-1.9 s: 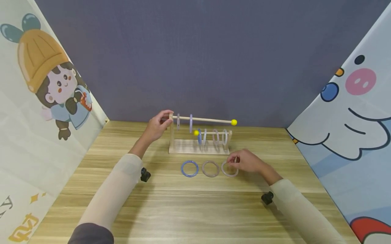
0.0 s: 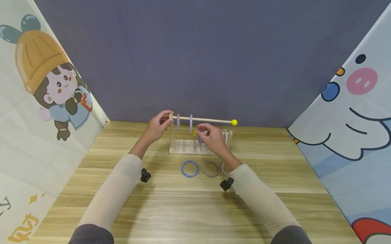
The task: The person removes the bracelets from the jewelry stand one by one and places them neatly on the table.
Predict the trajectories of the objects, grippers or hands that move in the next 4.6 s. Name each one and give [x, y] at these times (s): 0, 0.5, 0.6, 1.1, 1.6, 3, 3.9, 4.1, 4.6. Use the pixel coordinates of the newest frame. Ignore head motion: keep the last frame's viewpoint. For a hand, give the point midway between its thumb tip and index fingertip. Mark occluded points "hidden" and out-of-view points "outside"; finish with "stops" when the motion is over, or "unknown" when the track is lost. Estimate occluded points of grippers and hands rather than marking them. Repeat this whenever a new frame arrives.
lavender bracelet: [191, 123] [191, 123] [191, 123] [191, 123] [192, 121] [206, 121] [220, 120] [223, 120] [229, 121]
right hand: [198, 130] [192, 126] [191, 126] [191, 126] [191, 125] [206, 124] [220, 124] [224, 124] [230, 125]

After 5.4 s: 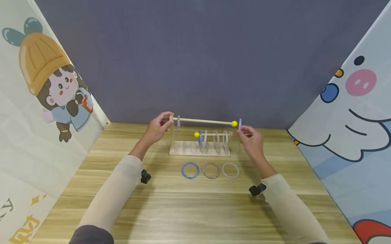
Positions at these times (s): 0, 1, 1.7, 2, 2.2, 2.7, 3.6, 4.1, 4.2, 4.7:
lavender bracelet: [240, 126] [244, 147] [246, 160] [247, 164] [248, 165] [250, 169] stops
right hand: [240, 131] [245, 153] [248, 170] [249, 174] [250, 175] [251, 178] [251, 179] [249, 175] [248, 171] [239, 158]

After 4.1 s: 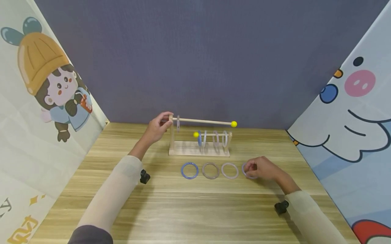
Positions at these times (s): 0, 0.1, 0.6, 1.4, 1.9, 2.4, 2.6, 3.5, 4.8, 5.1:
right hand: [249, 175] [248, 172] [238, 158] [215, 141] [204, 133] [192, 130] [188, 128] [176, 128] [178, 126] [180, 124]

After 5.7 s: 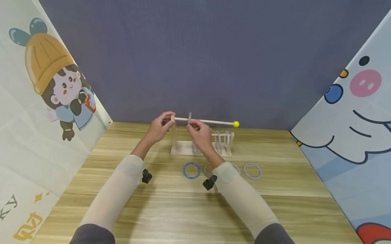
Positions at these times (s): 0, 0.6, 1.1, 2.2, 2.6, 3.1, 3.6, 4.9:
translucent pinkish-gray bracelet: [189, 121] [195, 121] [200, 122] [214, 122] [221, 122] [228, 123] [236, 123] [255, 144]
left hand: [175, 117] [175, 117] [175, 117] [175, 118] [176, 118] [176, 117] [176, 117] [177, 132]
right hand: [189, 125] [194, 125] [200, 127] [214, 127] [221, 127] [228, 127] [237, 127] [255, 148]

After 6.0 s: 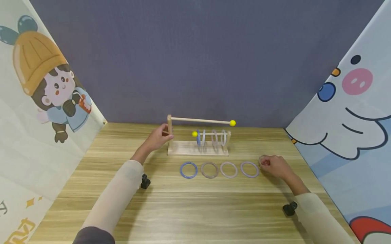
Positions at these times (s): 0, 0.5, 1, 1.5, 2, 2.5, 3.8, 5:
right hand: [264, 167] [265, 173] [266, 174] [266, 170] [260, 158] [244, 151] [214, 138] [200, 139]

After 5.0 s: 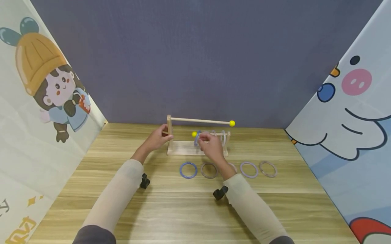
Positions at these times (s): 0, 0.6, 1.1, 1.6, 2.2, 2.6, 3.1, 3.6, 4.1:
light blue bracelet: [198, 138] [198, 137] [198, 138] [198, 137] [195, 137] [192, 137] [190, 139] [190, 145] [189, 157]
right hand: [200, 139] [195, 142] [196, 142] [197, 141] [195, 140] [193, 141] [191, 145] [192, 152] [192, 164]

